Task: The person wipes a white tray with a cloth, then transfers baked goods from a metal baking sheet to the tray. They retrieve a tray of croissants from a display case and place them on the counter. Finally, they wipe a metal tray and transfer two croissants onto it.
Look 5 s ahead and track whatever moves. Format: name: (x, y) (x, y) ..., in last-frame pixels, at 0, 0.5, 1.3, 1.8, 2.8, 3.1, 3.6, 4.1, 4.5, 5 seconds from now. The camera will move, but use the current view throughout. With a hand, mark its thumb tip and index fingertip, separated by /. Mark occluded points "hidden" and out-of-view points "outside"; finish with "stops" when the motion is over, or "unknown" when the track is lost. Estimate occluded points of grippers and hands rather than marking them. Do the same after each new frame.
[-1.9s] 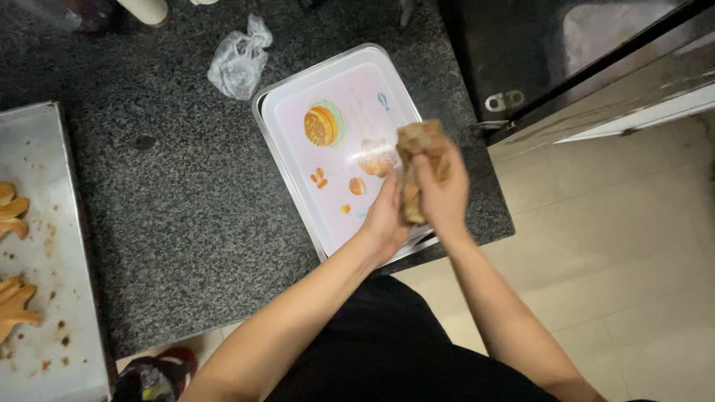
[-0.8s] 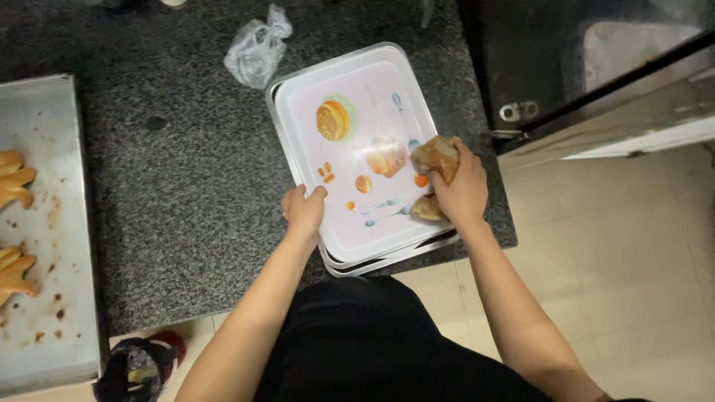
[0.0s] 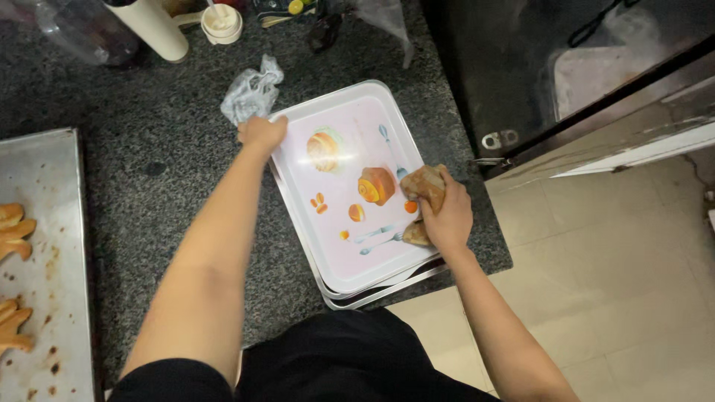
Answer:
white tray with pastry prints: (354, 185) (318, 205) (296, 229) (252, 256) (238, 257) (230, 257) (232, 242) (223, 234) (231, 227) (230, 224)
brown cloth: (423, 201) (436, 206) (281, 253) (226, 214) (299, 174) (313, 194) (352, 279) (141, 256) (210, 308) (348, 235)
left hand: (284, 120)/(259, 122) (213, 192)/(216, 197) (208, 262)/(240, 244) (184, 286)/(195, 273) (179, 282)/(187, 271) (167, 282)/(181, 273) (160, 266)/(174, 261) (142, 267)/(171, 249) (144, 257)/(173, 243) (149, 261)/(175, 242)
right hand: (422, 200)/(444, 168) (433, 201)/(465, 176) (293, 242)/(301, 206) (235, 210)/(229, 193) (307, 169)/(307, 157) (323, 190)/(332, 175) (345, 263)/(354, 259) (182, 250)/(154, 232) (240, 318)/(215, 319) (365, 239)/(348, 228)

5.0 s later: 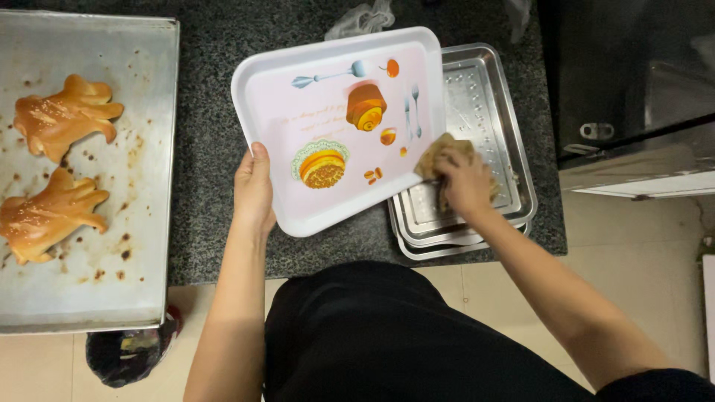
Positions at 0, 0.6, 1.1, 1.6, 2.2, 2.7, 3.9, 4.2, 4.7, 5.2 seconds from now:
white tray with pastry prints: (341, 127) (338, 121) (329, 105) (334, 132) (339, 124) (312, 91) (235, 161) (236, 164) (236, 187) (268, 200)
brown cloth: (449, 165) (352, 155) (324, 180) (394, 82) (423, 196) (318, 227) (452, 185) stops
crab-shaped bread: (50, 217) (50, 217) (50, 217) (50, 217) (50, 217) (50, 217) (50, 217) (50, 217) (50, 217) (36, 214)
left hand: (258, 146)/(279, 137) (272, 159)/(277, 147) (262, 142)/(266, 130) (270, 171)/(275, 163) (264, 169)/(270, 166) (239, 155)/(249, 142) (257, 231)/(267, 215) (235, 274)/(247, 259) (116, 267)/(127, 253) (78, 229)/(18, 193)
right hand: (452, 179)/(437, 166) (351, 171)/(343, 147) (325, 184)/(321, 169) (394, 71)/(403, 57) (424, 178)/(423, 166) (320, 238)/(302, 216) (308, 157)/(306, 146) (313, 131)/(312, 128) (294, 144)/(296, 141) (299, 150)/(300, 136)

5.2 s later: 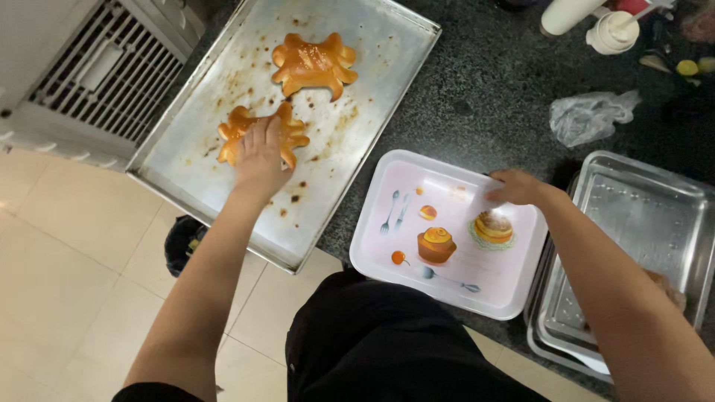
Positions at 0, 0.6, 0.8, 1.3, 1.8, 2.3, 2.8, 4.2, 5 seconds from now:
white tray with pastry prints: (449, 233) (437, 222) (439, 225) (446, 227) stops
crab-shaped bread: (263, 136) (268, 131) (269, 115) (409, 186) (406, 188) (415, 190) stops
crab-shaped bread: (314, 65) (314, 65) (314, 65) (314, 65) (314, 65) (314, 65) (320, 80) (490, 235) (502, 222)
left hand: (291, 170)/(274, 118) (263, 157)/(269, 97) (272, 147)/(264, 77) (413, 200)/(451, 174) (416, 202)/(443, 172) (340, 120)/(343, 58) (312, 105)/(327, 50) (481, 248)/(513, 218) (444, 233)/(479, 182)
right hand: (487, 196)/(489, 180) (491, 184)/(497, 175) (493, 198)/(503, 187) (462, 274)/(480, 257) (463, 277)/(486, 258) (472, 268)/(491, 255) (475, 254)/(483, 243) (536, 281)/(536, 272) (504, 268)/(515, 252)

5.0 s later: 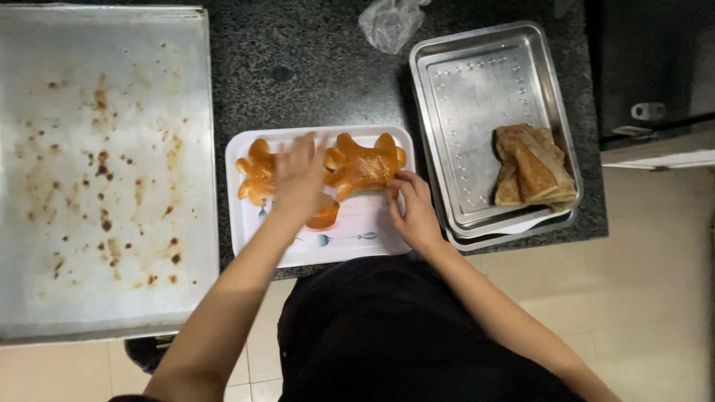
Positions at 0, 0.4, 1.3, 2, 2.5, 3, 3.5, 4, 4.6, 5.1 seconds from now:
crab-shaped bread: (279, 173) (288, 170) (289, 173) (328, 184) stops
crab-shaped bread: (365, 164) (370, 166) (374, 167) (266, 114) stops
left hand: (326, 205)/(322, 141) (283, 184)/(297, 149) (281, 184)/(298, 149) (348, 231)/(355, 180) (394, 279)/(419, 232) outside outside outside (486, 126)/(497, 113) outside
right hand: (391, 203)/(391, 183) (378, 193)/(373, 146) (375, 188)/(365, 146) (422, 227)/(425, 216) (475, 243)/(487, 232) outside/(623, 397) outside outside (610, 380)/(608, 368) (636, 253)/(641, 243)

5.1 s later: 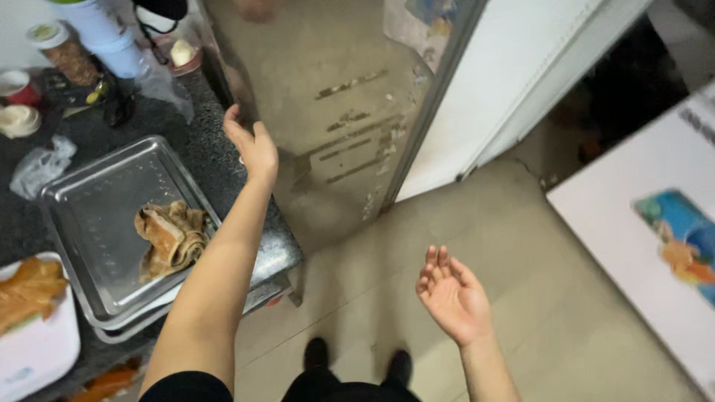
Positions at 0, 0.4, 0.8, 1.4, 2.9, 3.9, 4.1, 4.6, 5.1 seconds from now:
metal cabinet door: (330, 117) (349, 93) (510, 17) (482, 70) (387, 36) stops
green-rimmed tray: hidden hidden outside outside (254, 8) (227, 8) (232, 6) outside (280, 28)
pale crab-shaped bread: hidden hidden outside outside outside outside outside outside (281, 32)
left hand: (257, 123)/(233, 105) (282, 157)/(260, 134) (406, 174)/(407, 159) (352, 144)/(360, 126) (208, 295)/(207, 276) (210, 301)/(213, 283) (205, 304)/(208, 287) (223, 285)/(225, 266) (188, 81)/(207, 81)
right hand: (453, 260)/(445, 250) (467, 187)/(455, 184) (482, 133)/(537, 91) (485, 135)/(522, 123) (322, 16)/(320, 20) (278, 31)/(280, 18) (287, 28)/(284, 19) (293, 22)/(295, 18) (346, 63)/(342, 57)

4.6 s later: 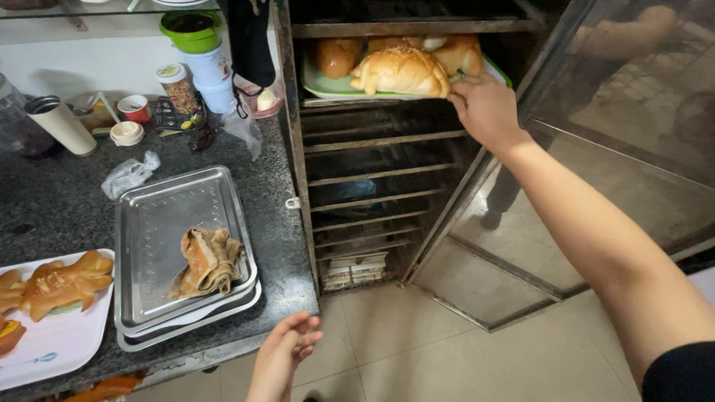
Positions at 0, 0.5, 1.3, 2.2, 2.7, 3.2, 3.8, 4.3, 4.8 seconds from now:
green-rimmed tray: (402, 78) (432, 147) outside outside outside outside outside outside outside
pale crab-shaped bread: (400, 73) (432, 151) outside outside outside outside outside (9, 331) (41, 320)
curved claw-shaped bread: (457, 55) (511, 119) (301, 357) outside outside outside outside outside outside
oval bread roll: (338, 57) (350, 110) outside outside outside outside outside outside outside
oval bread roll: (393, 44) (430, 85) (265, 338) outside outside outside outside outside outside
left hand: (297, 337)/(306, 315) (325, 157)/(343, 152) outside outside outside outside outside outside (9, 293)/outside
right hand: (449, 98)/(453, 94) (500, 173)/(497, 165) outside/(354, 393) outside outside outside (12, 345)/(20, 301) (44, 355)/(46, 317) (60, 349)/(61, 309)

